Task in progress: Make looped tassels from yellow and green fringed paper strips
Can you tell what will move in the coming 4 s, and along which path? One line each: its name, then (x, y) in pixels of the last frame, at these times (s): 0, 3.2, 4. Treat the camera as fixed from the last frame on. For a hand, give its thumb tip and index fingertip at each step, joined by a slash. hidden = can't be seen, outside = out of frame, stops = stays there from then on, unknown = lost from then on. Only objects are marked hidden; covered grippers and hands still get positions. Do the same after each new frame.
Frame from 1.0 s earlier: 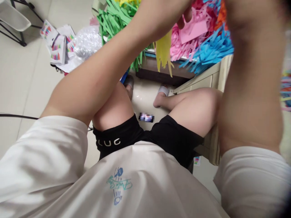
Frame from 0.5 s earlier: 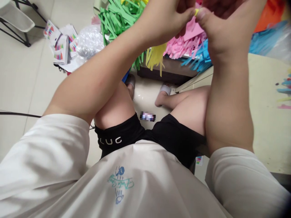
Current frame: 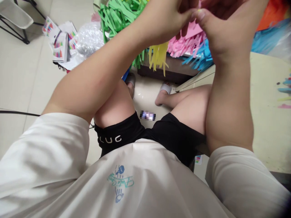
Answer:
yellow fringed paper tassel: (158, 53) outside hidden
left hand: (191, 20)/(190, 21) (188, 12)/(185, 20) (154, 36)/(160, 30)

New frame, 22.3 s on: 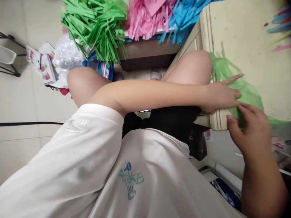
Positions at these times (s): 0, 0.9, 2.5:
green fringed paper strip: (243, 91) (240, 109) (244, 104)
left hand: (214, 107)/(234, 105) (213, 107)/(238, 102) (227, 100)/(222, 102)
right hand: (225, 118)/(233, 105) (258, 120)/(269, 102) unknown

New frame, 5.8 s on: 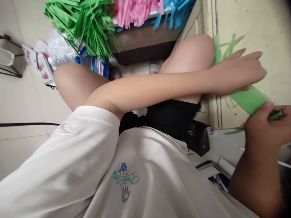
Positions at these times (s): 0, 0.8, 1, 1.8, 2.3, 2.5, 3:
green fringed paper strip: (246, 97) (235, 95) (236, 92) (237, 93) (230, 84) (230, 83) (229, 88)
left hand: (246, 79)/(235, 80) (236, 86)/(220, 87) (236, 81)/(220, 82) (248, 80)/(240, 76) (225, 125)/(241, 102) (223, 124)/(240, 102) (240, 104)/(241, 91)

